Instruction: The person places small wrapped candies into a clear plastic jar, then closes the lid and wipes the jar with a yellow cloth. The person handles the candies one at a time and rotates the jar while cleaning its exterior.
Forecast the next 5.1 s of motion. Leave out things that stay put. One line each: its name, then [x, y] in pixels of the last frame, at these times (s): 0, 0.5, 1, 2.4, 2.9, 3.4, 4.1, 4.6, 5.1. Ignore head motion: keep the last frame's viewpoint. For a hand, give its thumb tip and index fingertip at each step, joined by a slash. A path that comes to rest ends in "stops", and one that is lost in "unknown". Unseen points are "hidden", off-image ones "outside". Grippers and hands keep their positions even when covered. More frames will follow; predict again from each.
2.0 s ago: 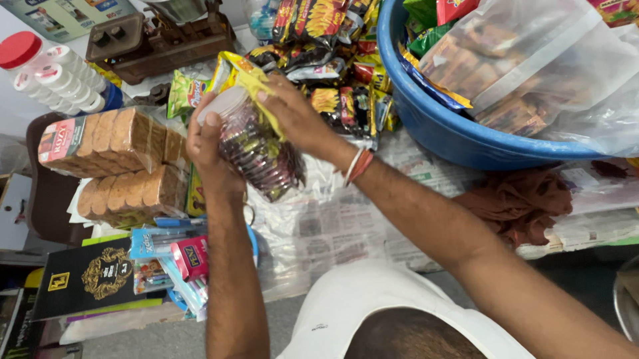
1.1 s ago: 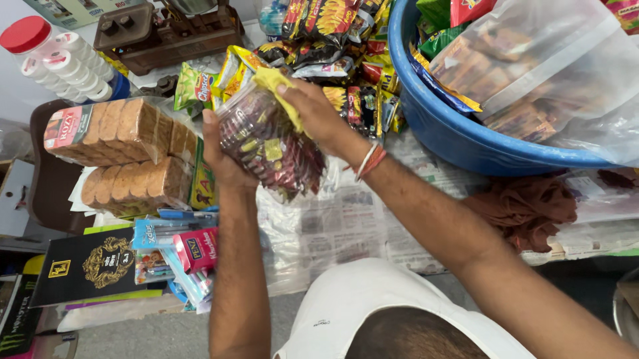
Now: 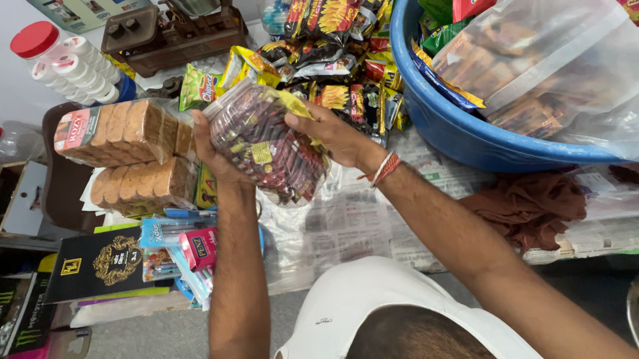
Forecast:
clear plastic jar of candies: [266, 140] [273, 130] [262, 128] [269, 140] [249, 133] [267, 138] [265, 132] [267, 139] [251, 134]
yellow cloth: [299, 113] [302, 102] [281, 95] [274, 105] [273, 115] [307, 132] [284, 99] [275, 92] [261, 108]
left hand: [190, 113]/[239, 88] [244, 103]/[236, 94] [248, 116]/[226, 90] [256, 128]/[236, 104] [236, 118]/[216, 101] [267, 133]/[239, 96] [231, 105]/[230, 97] [246, 109]/[242, 92] [223, 108]/[227, 94]
right hand: [291, 116]/[274, 104] [289, 136]/[293, 86] [280, 85]/[270, 79] [277, 100]/[272, 89] [276, 125]/[274, 103] [293, 105]/[279, 118] [283, 90]/[276, 85] [276, 83]/[260, 87] [263, 129]/[253, 97]

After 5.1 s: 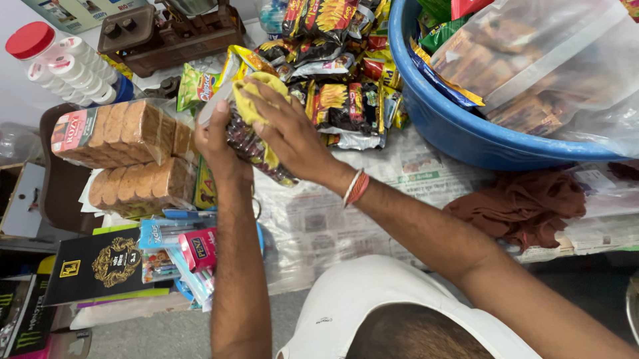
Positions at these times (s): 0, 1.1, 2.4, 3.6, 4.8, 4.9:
clear plastic jar of candies: [250, 132] [261, 140] [274, 122] [257, 123] [263, 109] [261, 111]
yellow cloth: [260, 106] [275, 112] [307, 109] [279, 103] [295, 89] [285, 92]
left hand: [221, 106]/[224, 92] [205, 109]/[233, 100] [243, 119]/[232, 101] [230, 117]/[220, 102] [228, 98]/[216, 92] [229, 103]/[217, 95]
right hand: [262, 127]/[251, 95] [277, 123]/[271, 98] [305, 112]/[308, 96] [276, 123]/[267, 89] [286, 124]/[281, 88] [277, 130]/[268, 95]

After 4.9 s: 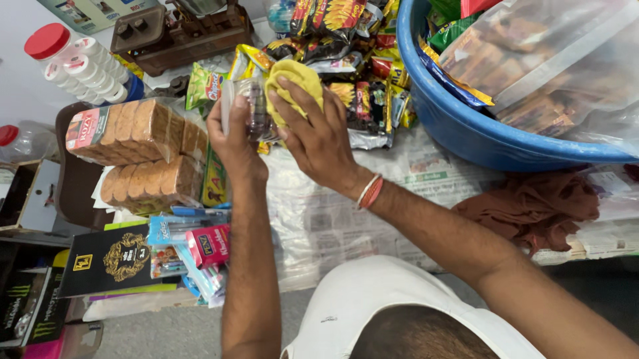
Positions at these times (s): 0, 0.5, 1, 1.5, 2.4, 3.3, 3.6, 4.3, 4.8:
clear plastic jar of candies: [270, 110] [286, 127] [266, 122] [268, 108] [265, 124] [262, 135] [254, 134] stops
yellow cloth: [294, 91] [292, 96] [304, 117] [312, 95] [288, 101] [298, 115] [283, 117] [296, 114] [281, 116]
left hand: [238, 101]/[227, 94] [242, 114]/[235, 95] [227, 110]/[215, 100] [238, 115]/[215, 91] [205, 116]/[226, 97] [197, 116]/[220, 99] [189, 109]/[216, 89] [181, 112]/[212, 92] [185, 105]/[216, 85]
right hand: [284, 128]/[276, 93] [290, 88]/[276, 94] [302, 143]/[301, 121] [318, 97]/[316, 87] [285, 94]/[279, 91] [296, 108]/[290, 119] [284, 121]/[271, 97] [294, 105]/[282, 104] [284, 116]/[274, 96]

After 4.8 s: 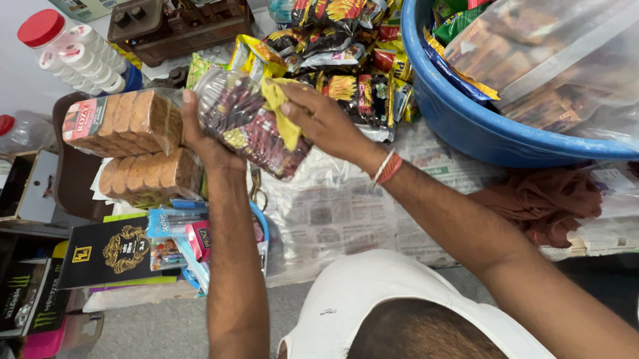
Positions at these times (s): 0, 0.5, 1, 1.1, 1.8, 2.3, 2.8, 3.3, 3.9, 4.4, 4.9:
clear plastic jar of candies: [252, 121] [262, 115] [259, 104] [257, 103] [268, 110] [274, 114] [248, 101] [244, 97] [246, 98] [245, 103] [244, 104]
yellow cloth: [283, 107] [309, 105] [302, 90] [301, 88] [288, 95] [310, 106] [292, 104] [299, 105] [284, 96] [292, 106] [281, 103]
left hand: [184, 94]/[215, 74] [198, 92]/[225, 79] [213, 94]/[233, 83] [207, 93]/[229, 79] [215, 99]/[231, 81] [218, 98]/[237, 82] [244, 94]/[235, 81] [232, 95]/[226, 78] [235, 84]/[229, 75] [226, 94]/[230, 82] [230, 98]/[225, 81]
right hand: [285, 107]/[276, 87] [304, 101]/[296, 93] [299, 111]/[294, 83] [297, 114]/[288, 84] [282, 101]/[275, 71] [309, 100]/[303, 93] [287, 132]/[284, 91] [294, 115]/[291, 93] [279, 102]/[277, 78] [294, 105]/[298, 112] [278, 106]/[273, 87]

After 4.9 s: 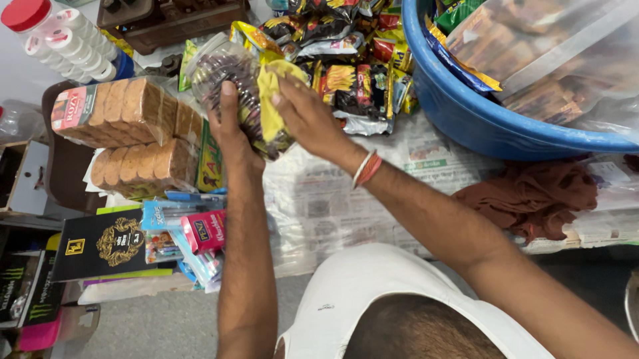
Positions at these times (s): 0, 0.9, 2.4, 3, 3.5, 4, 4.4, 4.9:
clear plastic jar of candies: [240, 95] [243, 89] [254, 95] [243, 90] [255, 95] [263, 91] [258, 96] [251, 95]
yellow cloth: [279, 94] [301, 99] [289, 85] [273, 83] [287, 86] [287, 81] [281, 88] [284, 90]
left hand: [226, 88]/[220, 71] [213, 89]/[234, 71] [222, 103]/[247, 80] [227, 98]/[243, 74] [223, 107]/[249, 85] [258, 97]/[260, 90] [238, 99]/[257, 83] [224, 95]/[251, 76]
right hand: [276, 96]/[270, 77] [295, 92]/[286, 99] [293, 85]/[278, 75] [280, 113]/[261, 78] [289, 79]/[273, 68] [288, 90]/[285, 58] [286, 101]/[282, 75] [292, 103]/[287, 82]

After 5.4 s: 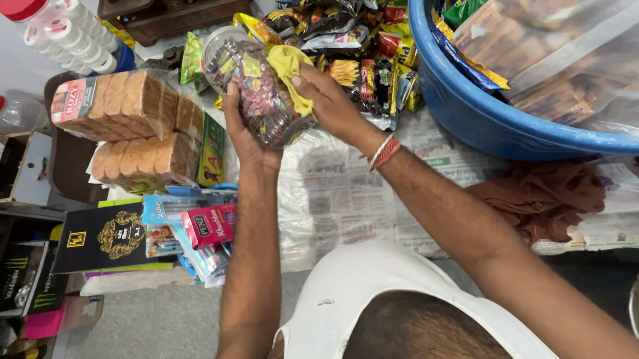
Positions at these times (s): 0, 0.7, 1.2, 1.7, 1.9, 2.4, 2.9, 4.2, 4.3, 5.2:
clear plastic jar of candies: [258, 87] [240, 93] [230, 81] [246, 53] [251, 55] [245, 58] [246, 61] [239, 69] [247, 68] [241, 62]
yellow cloth: [293, 76] [279, 82] [296, 90] [311, 98] [316, 88] [307, 98] [307, 104] [312, 86] [315, 86] [298, 96]
left hand: [228, 89]/[249, 70] [220, 86]/[244, 66] [239, 77]/[233, 73] [280, 59]/[203, 61] [284, 61]/[209, 59] [276, 60]/[206, 60] [267, 58]/[210, 55] [263, 63]/[207, 65] [264, 65]/[218, 63] [281, 62]/[201, 70]
right hand: [293, 81]/[279, 72] [281, 106]/[271, 70] [299, 100]/[295, 76] [319, 77]/[297, 71] [324, 76]/[304, 67] [314, 77]/[294, 70] [307, 89]/[303, 59] [325, 59]/[309, 49] [323, 57]/[306, 48] [310, 94]/[297, 88]

